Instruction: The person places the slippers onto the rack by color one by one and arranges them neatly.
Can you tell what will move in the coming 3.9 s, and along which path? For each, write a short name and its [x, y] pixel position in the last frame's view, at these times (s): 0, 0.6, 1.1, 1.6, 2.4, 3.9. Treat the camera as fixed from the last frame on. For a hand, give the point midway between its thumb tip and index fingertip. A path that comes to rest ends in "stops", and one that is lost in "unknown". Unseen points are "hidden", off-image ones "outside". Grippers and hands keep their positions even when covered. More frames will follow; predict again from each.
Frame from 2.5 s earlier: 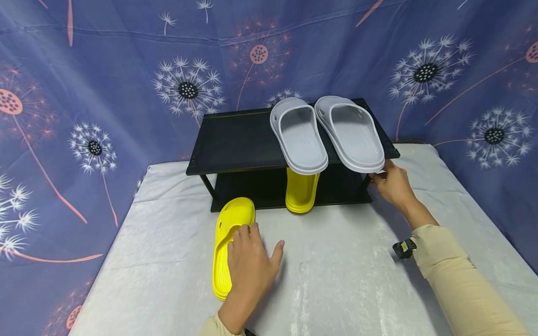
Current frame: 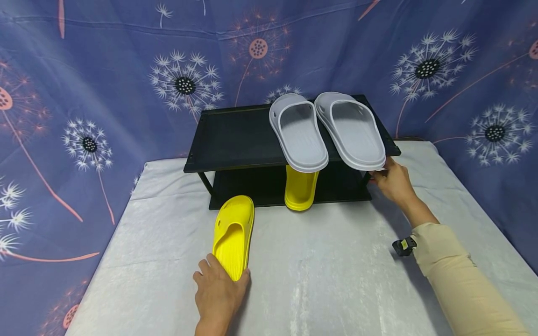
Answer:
yellow slipper: [232, 241] [237, 239] [240, 236] [245, 228] [249, 216] [247, 199]
left hand: [234, 269] [235, 267] [237, 263] [241, 255] [244, 240] [245, 223]

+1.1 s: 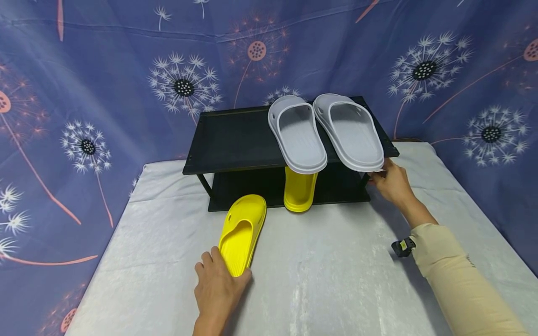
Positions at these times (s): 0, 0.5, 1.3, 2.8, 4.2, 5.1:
yellow slipper: [240, 238] [245, 230] [248, 217] [247, 201] [253, 184] [257, 179]
left hand: [236, 264] [241, 257] [244, 242] [244, 224] [253, 199] [257, 191]

